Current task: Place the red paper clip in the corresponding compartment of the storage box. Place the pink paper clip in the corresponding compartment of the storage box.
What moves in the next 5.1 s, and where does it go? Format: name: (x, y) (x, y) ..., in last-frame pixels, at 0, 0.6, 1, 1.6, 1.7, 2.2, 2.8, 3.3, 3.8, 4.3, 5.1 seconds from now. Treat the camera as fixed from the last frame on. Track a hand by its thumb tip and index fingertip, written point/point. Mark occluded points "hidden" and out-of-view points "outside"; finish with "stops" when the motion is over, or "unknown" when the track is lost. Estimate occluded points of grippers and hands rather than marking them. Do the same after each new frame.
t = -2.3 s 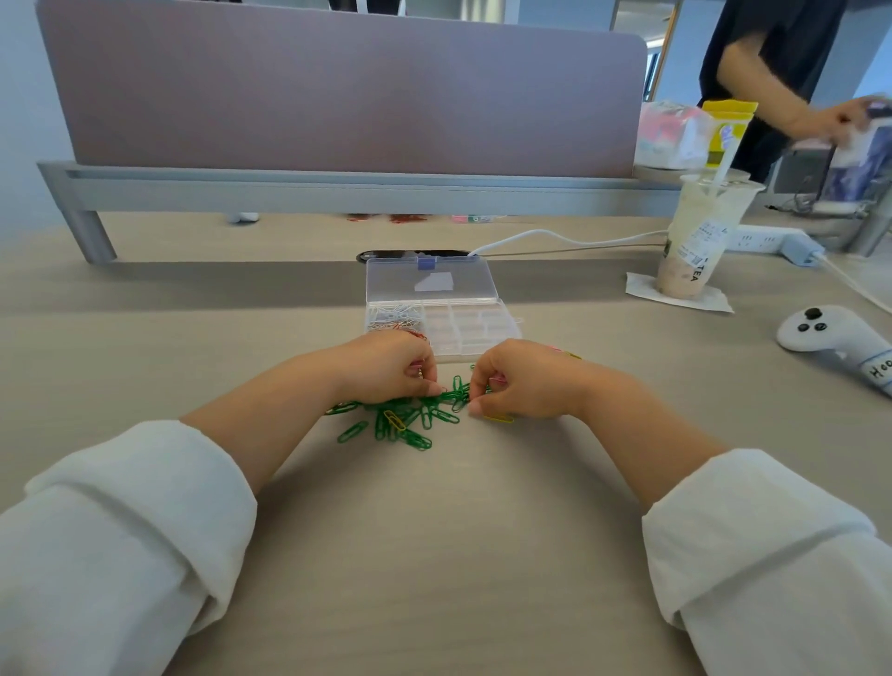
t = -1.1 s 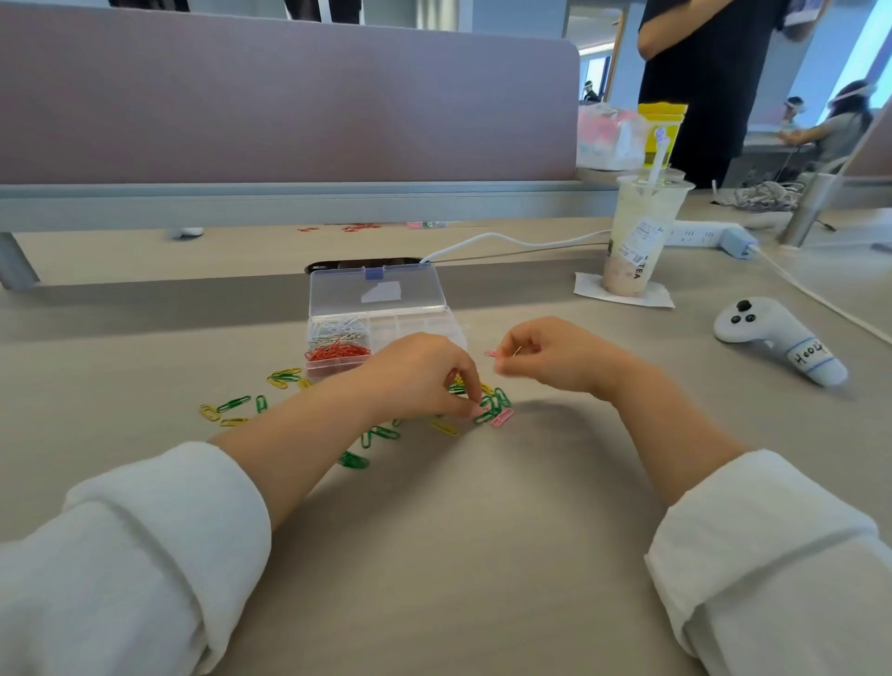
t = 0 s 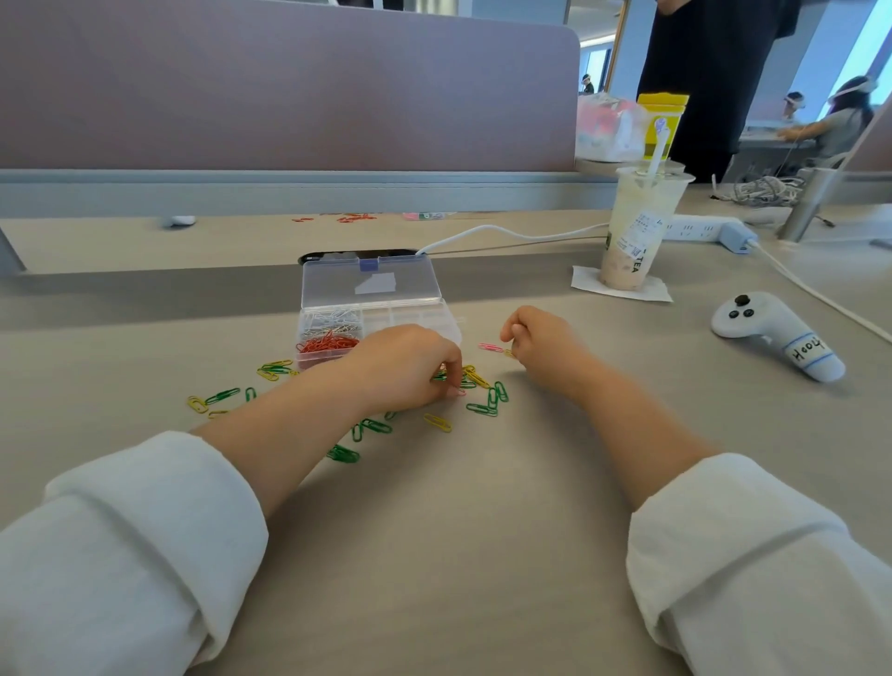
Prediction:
bunch of pink paper clips: (492, 347) (483, 353) (482, 342) hidden hidden hidden (414, 299) (410, 294) (420, 316) stops
bunch of pink paper clips: (453, 390) (436, 348) (448, 346) (393, 285) (380, 285) hidden hidden hidden hidden hidden hidden
left hand: (466, 381)/(466, 374) (468, 352)/(455, 360) (452, 341)/(444, 362) (391, 274)/(393, 305) (374, 267)/(392, 288) (347, 247)/(344, 286) (382, 301)/(377, 298) (379, 309)/(377, 300) (376, 291)/(356, 314) (372, 298)/(342, 318) (414, 286)/(433, 298)
right hand: (519, 329)/(503, 339) (483, 342)/(485, 344) (487, 332)/(488, 338) (455, 328)/(448, 335) (444, 330)/(431, 330) (424, 256)/(445, 299) (388, 265)/(381, 268) (409, 242)/(383, 255) (404, 259)/(379, 245) (400, 256)/(367, 282) (442, 314)/(450, 312)

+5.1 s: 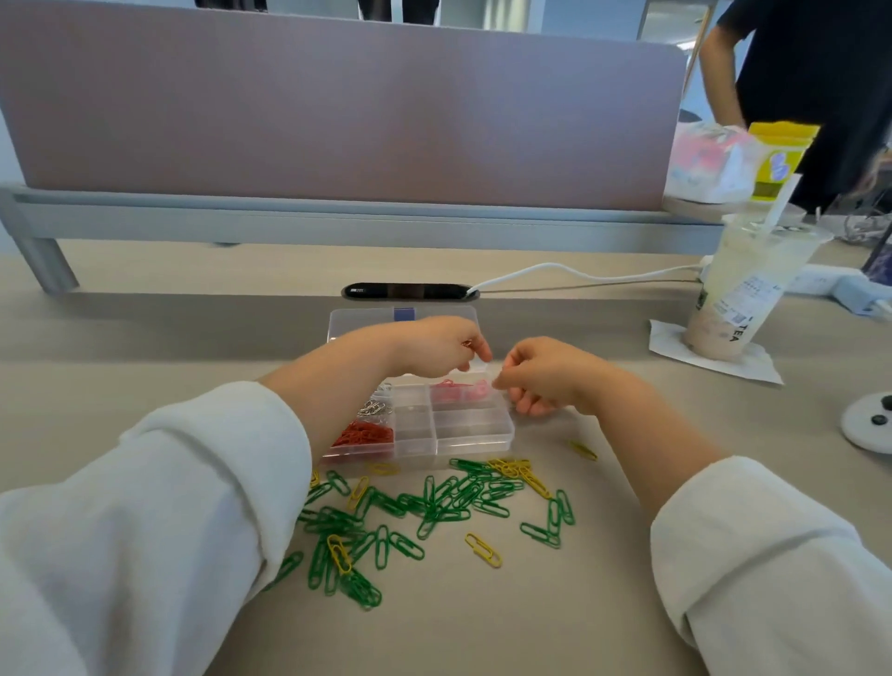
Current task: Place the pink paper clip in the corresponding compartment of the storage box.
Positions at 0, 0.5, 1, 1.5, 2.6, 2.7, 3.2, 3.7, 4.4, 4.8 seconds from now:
bunch of pink paper clips: hidden (471, 364) (450, 384) stops
bunch of yellow paper clips: (511, 468) (511, 468) (511, 468) (511, 468) (511, 468) (511, 468) (493, 470) (486, 447) hidden hidden
left hand: (466, 347)/(486, 361) (468, 375)/(487, 362) (448, 361)/(477, 364) (457, 397)/(465, 378) (478, 459)/(487, 459) (474, 453)/(496, 447) (482, 444)/(487, 450) (485, 436)/(501, 435) (484, 390)/(518, 411) (493, 382)/(504, 411)
right hand: (496, 383)/(505, 383) (492, 386)/(512, 381) (493, 388)/(511, 383) (496, 380)/(501, 382) (549, 422)/(531, 422) (562, 429)/(531, 431) (523, 479)/(538, 479) (555, 435)/(532, 443) (530, 424)/(533, 435) (531, 444)/(522, 463)

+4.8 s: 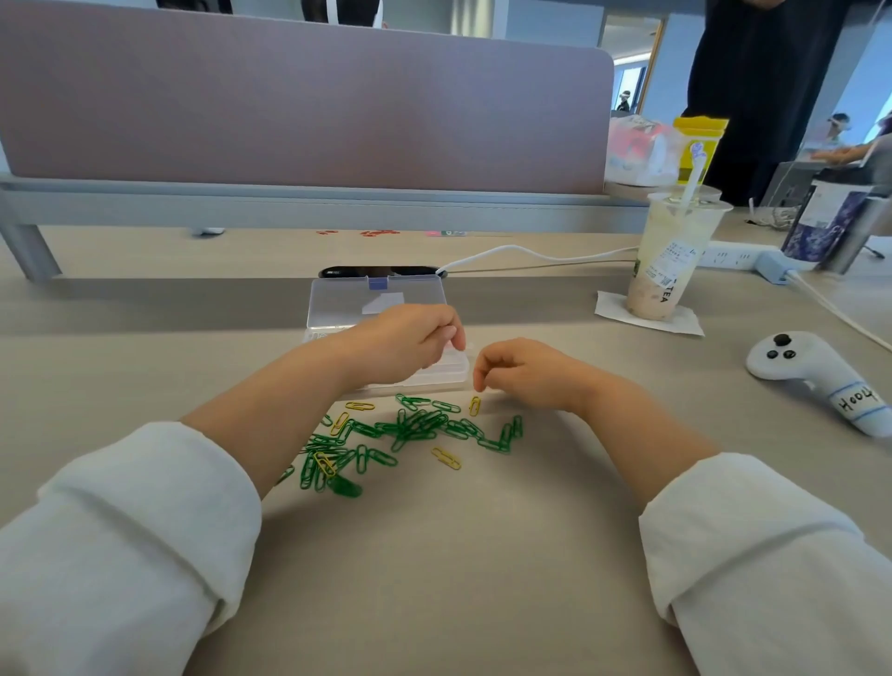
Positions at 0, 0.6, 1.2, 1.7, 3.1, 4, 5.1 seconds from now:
left hand: (451, 323)/(461, 349) (380, 391)/(384, 386) (361, 393)/(347, 397) (330, 359)/(357, 380) (291, 357)/(302, 363) (195, 365)/(240, 376) (215, 369)/(195, 386)
right hand: (486, 380)/(478, 392) (467, 406)/(479, 409) (441, 383)/(411, 410) (433, 464)/(446, 447) (306, 457)/(334, 443) (293, 368)/(274, 387) (286, 385)/(297, 399)

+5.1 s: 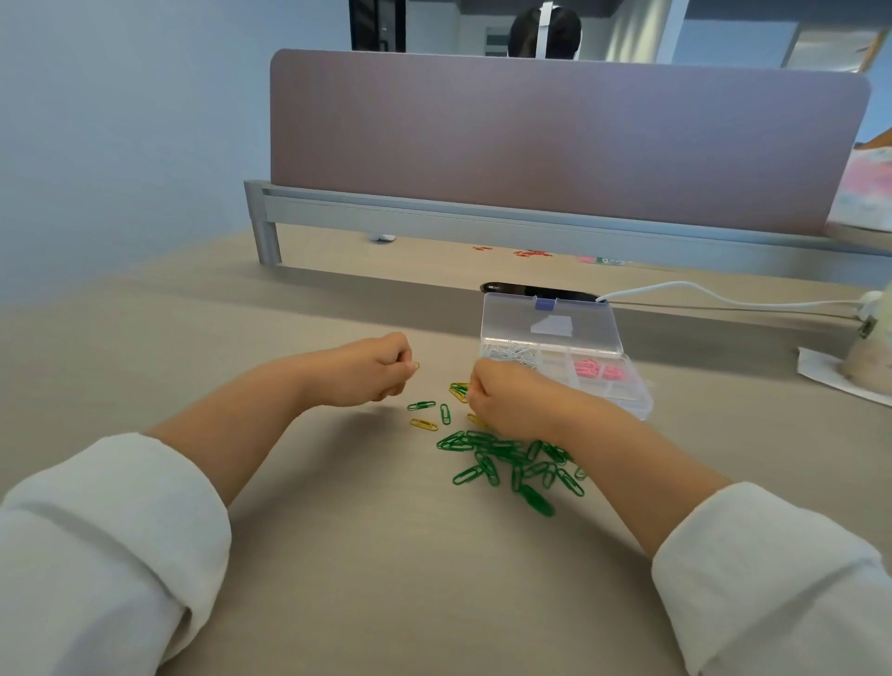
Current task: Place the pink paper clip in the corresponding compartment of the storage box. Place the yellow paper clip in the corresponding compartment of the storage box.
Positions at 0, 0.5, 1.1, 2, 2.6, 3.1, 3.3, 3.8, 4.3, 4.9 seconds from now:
bunch of yellow paper clips: hidden hidden (407, 399) hidden hidden hidden hidden (432, 345) hidden hidden
bunch of yellow paper clips: hidden hidden hidden hidden (506, 372) (505, 374) (483, 378) hidden hidden (609, 378)
left hand: (418, 363)/(404, 375) (410, 375)/(423, 397) (430, 417)/(423, 413) (464, 329)/(434, 363) (460, 382)/(457, 378) (461, 393)/(457, 384) (448, 389)/(441, 388) (438, 347)/(444, 347) (521, 302)/(487, 340) (579, 367)/(564, 368)
right hand: (472, 388)/(479, 404) (483, 388)/(474, 413) (463, 418)/(495, 426) (471, 367)/(488, 367) (472, 368)/(490, 374) (473, 368)/(488, 376) (434, 390)/(455, 393) (445, 403)/(457, 414) (596, 301)/(615, 332) (591, 334)/(576, 333)

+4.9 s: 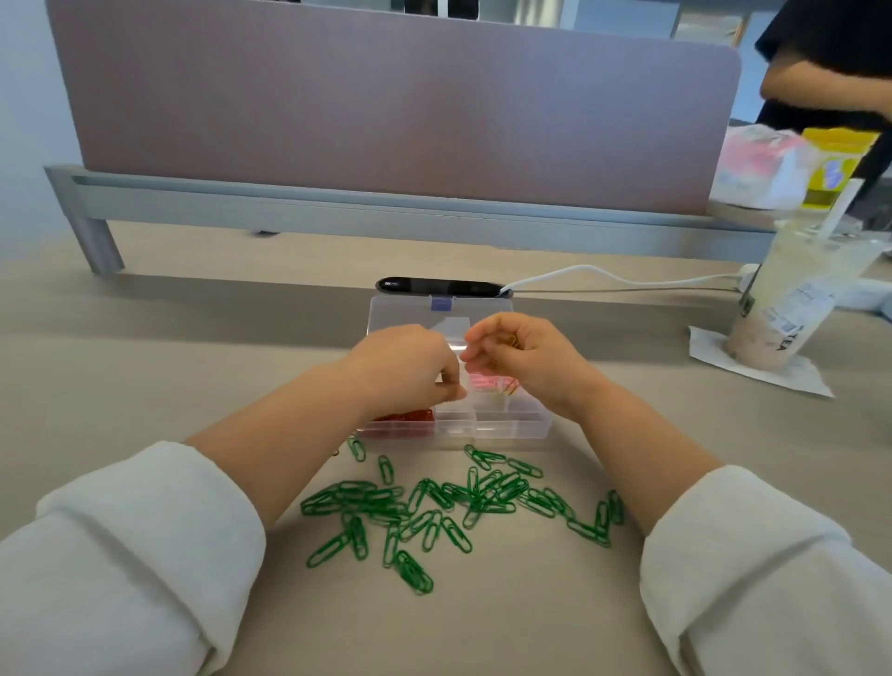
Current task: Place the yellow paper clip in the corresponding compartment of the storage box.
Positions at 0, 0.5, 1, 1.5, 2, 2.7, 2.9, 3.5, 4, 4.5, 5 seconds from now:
bunch of yellow paper clips: hidden hidden hidden hidden (505, 375) (477, 399) stops
bunch of yellow paper clips: (507, 387) (494, 399) stops
pile of green paper clips: (439, 502) (439, 502) (439, 502) (439, 502) (439, 502) (439, 502) (439, 502) (439, 502) (434, 500) (427, 504) (421, 513)
left hand: (472, 382)/(459, 381) (464, 381)/(439, 394) (460, 383)/(435, 397) (465, 366)/(442, 364) (492, 375)/(514, 375) (492, 363)/(510, 370) (477, 357)/(477, 364) (302, 437)/(318, 449) (356, 449)/(358, 457) (354, 445)/(364, 450) (358, 452)/(383, 455)
right hand: (485, 341)/(466, 343) (480, 346)/(458, 341) (496, 347)/(455, 326) (519, 330)/(501, 339) (540, 410)/(539, 396) (542, 411)/(537, 412) (546, 408)/(550, 412) (493, 461)/(469, 472) (529, 466)/(518, 472) (495, 453)/(475, 464) (495, 443)/(473, 451)

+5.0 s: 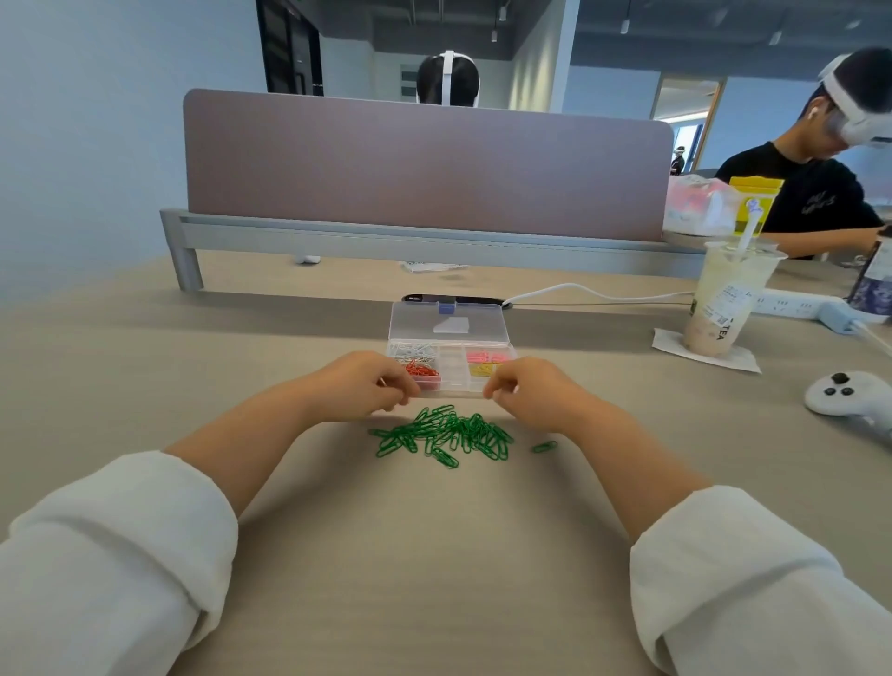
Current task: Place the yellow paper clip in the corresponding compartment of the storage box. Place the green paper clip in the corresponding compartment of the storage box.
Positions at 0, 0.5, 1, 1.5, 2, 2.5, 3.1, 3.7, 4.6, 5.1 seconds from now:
pile of green paper clips: (447, 433) (453, 435) (450, 427) (458, 417) (466, 423) stops
small bunch of green paper clips: hidden hidden hidden hidden (440, 397) (444, 394) (488, 356) (492, 376) hidden hidden
left hand: (404, 389)/(420, 395) (426, 447)/(429, 418) (448, 445)/(445, 398) (451, 417)/(452, 400) (449, 406)/(455, 399) (445, 399)/(452, 398) (501, 361)/(502, 352) (486, 347)/(499, 350) (415, 414)/(424, 403) (407, 452)/(427, 402)
right hand: (498, 386)/(483, 396) (474, 399)/(483, 415) (450, 462)/(447, 399) (470, 417)/(456, 397) (495, 388)/(484, 382) (495, 371)/(484, 364) (530, 346)/(510, 345) (525, 351)/(510, 356) (483, 386)/(455, 384) (486, 439)/(474, 397)

